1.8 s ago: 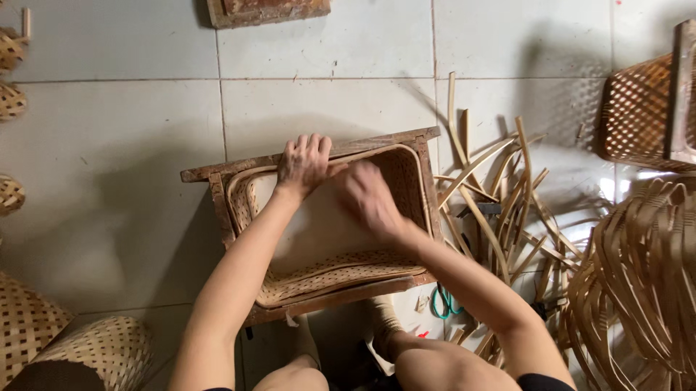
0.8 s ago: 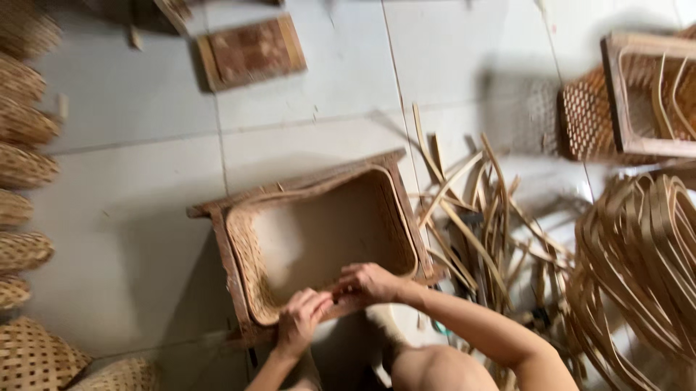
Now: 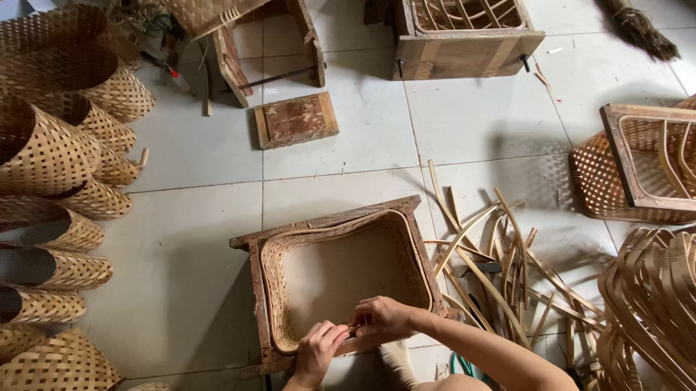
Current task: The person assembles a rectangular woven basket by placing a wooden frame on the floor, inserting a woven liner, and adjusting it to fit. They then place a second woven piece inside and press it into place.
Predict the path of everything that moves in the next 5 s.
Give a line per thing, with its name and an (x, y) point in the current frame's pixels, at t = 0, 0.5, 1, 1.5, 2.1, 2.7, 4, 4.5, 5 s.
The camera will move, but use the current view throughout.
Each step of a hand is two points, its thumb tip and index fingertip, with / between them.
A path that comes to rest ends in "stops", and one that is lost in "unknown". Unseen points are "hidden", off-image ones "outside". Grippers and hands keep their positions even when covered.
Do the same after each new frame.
rectangular bottomless woven basket with rim: (212, 13) (212, 13) (212, 13) (212, 13) (161, 207) (143, 193) (161, 216) (163, 211) (181, 193)
left hand: (345, 334)/(342, 328) (344, 333)/(342, 324) (344, 333)/(342, 327) (201, 270)/(184, 264) (187, 265)/(187, 267) (232, 286)/(231, 283) (222, 298)/(219, 281) (222, 295)/(219, 278) (220, 281)/(218, 268)
right hand: (358, 336)/(357, 324) (366, 338)/(352, 323) (359, 340)/(354, 326) (362, 348)/(356, 325) (365, 342)/(358, 317) (275, 255)/(269, 240) (293, 228)/(286, 220) (295, 227)/(287, 217) (293, 226)/(295, 199)

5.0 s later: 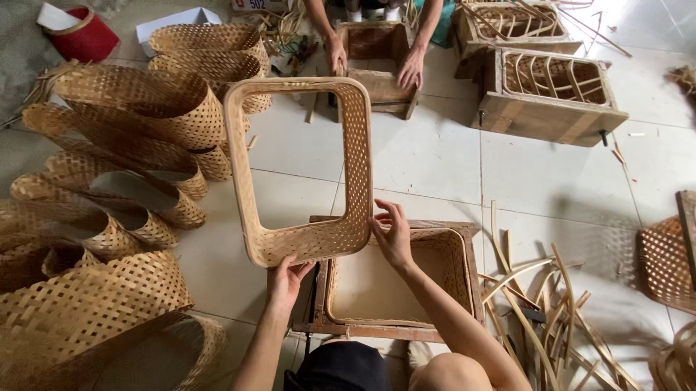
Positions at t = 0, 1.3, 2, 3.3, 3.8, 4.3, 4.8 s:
rectangular bottomless woven basket with rim: (299, 171) (279, 175) (273, 180) (274, 176) (277, 177) (282, 171) (293, 167)
right hand: (368, 219)/(375, 199) (367, 219)/(381, 193) (364, 216)/(370, 195) (363, 210)/(363, 190) (364, 214)/(357, 195) (358, 217)/(360, 211) (362, 221)/(366, 222)

